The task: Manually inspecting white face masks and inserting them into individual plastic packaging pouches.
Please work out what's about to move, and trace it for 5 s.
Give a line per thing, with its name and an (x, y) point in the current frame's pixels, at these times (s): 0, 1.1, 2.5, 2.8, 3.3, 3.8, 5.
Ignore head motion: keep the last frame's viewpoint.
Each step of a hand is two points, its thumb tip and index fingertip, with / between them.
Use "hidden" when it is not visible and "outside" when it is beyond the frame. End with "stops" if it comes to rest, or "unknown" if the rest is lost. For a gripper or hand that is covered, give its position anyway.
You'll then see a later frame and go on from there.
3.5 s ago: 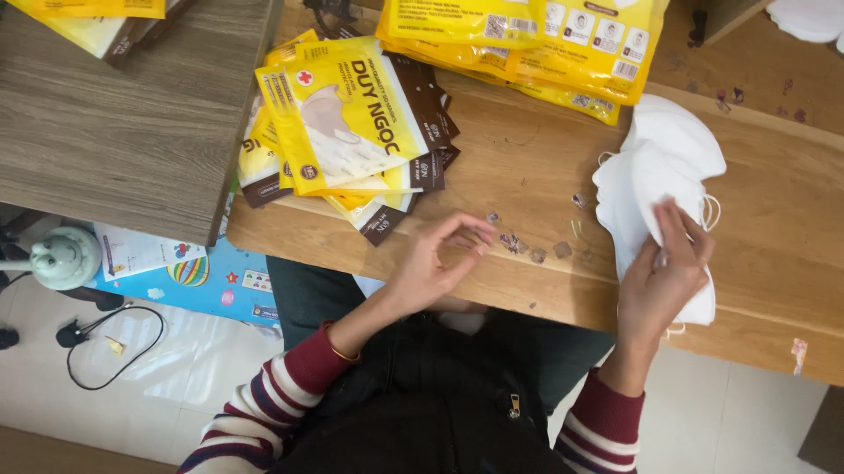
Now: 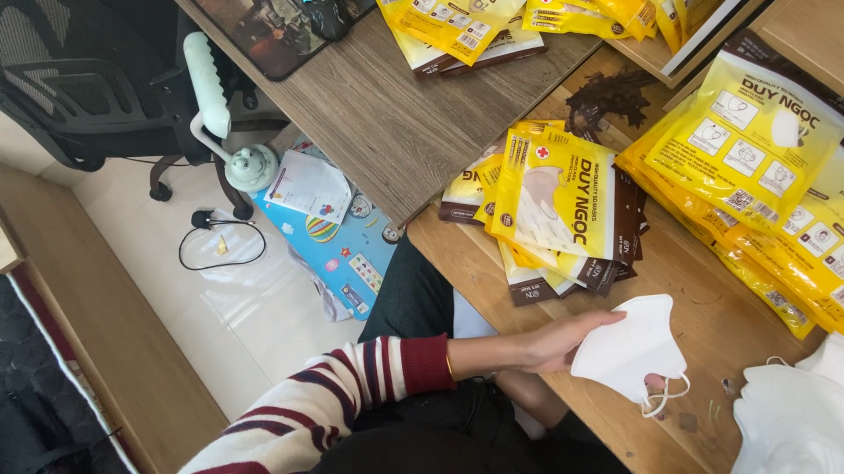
white face mask: hidden (669, 351) (628, 341) stops
white face mask: hidden hidden (762, 393) (762, 393) (762, 393) (772, 396) outside
left hand: (626, 318)/(640, 332) (619, 312)/(645, 326) (616, 302)/(643, 328) (618, 309)/(645, 334) (613, 309)/(640, 325) stops

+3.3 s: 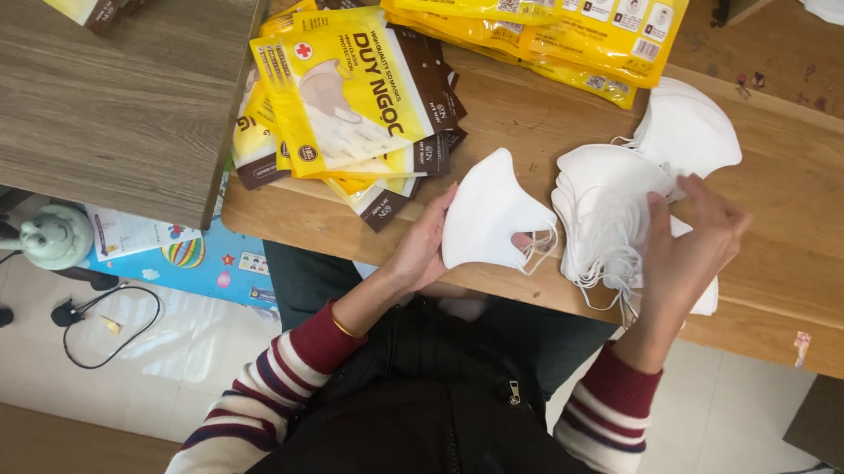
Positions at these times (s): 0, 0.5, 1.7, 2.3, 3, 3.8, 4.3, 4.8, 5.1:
stack of white face masks: (491, 215) (491, 213) (490, 210) (495, 196) (492, 199) (486, 207) stops
white face mask: (613, 184) (617, 183) (775, 174) (498, 193) (494, 196) (487, 207) stops
right hand: (650, 195)/(676, 177) (625, 194)/(667, 169) (778, 230)/(797, 197) (467, 237)/(461, 222) (454, 245)/(448, 230) (467, 244)/(511, 204) (476, 224)/(523, 169) (451, 270)/(504, 185) (456, 256)/(501, 189)

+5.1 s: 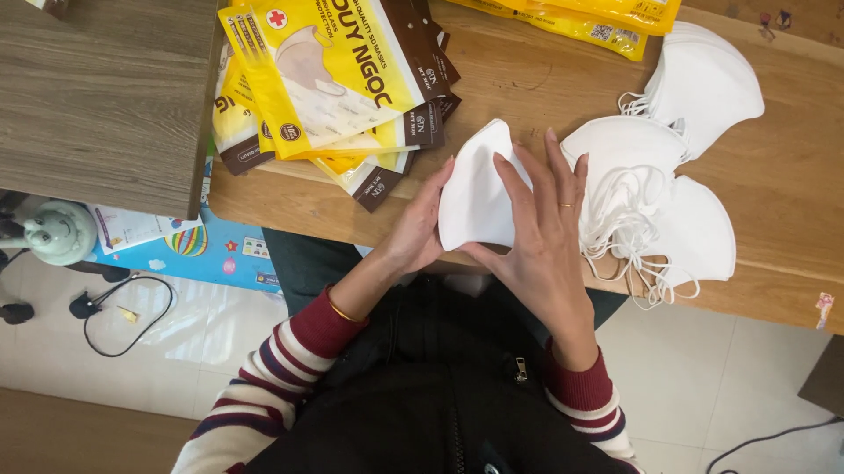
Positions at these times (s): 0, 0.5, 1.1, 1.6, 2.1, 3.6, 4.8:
white face mask: (624, 155) (631, 155) (646, 154) (653, 153) (656, 198) (488, 179) (489, 192)
right hand: (453, 234)/(496, 159) (617, 162)/(688, 121) (612, 165)/(702, 116) (682, 169)/(724, 130) (649, 195)/(655, 176) (448, 243)/(470, 212) (637, 157)/(655, 155)

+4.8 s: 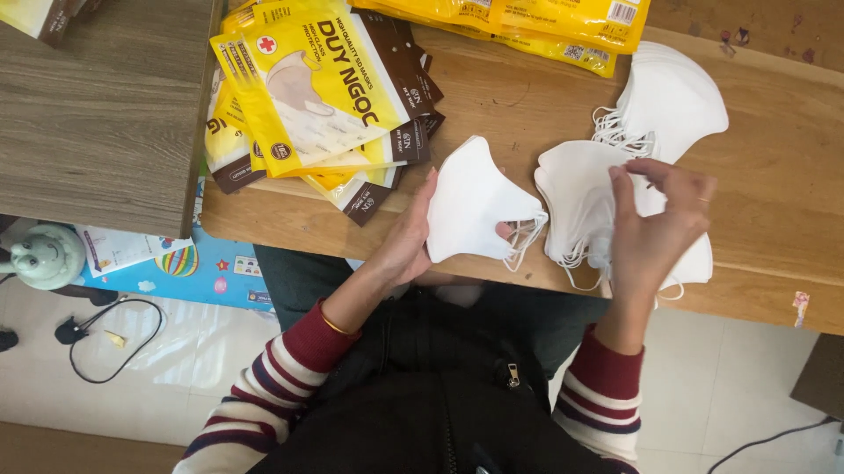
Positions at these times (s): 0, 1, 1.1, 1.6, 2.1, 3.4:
white face mask: (596, 179) (611, 178) (616, 177) (732, 176) (522, 172) (475, 188)
right hand: (612, 169)/(628, 167) (598, 187)/(649, 176) (611, 186)/(645, 176) (747, 210)/(754, 201) (499, 211)/(499, 202) (415, 264)/(433, 226)

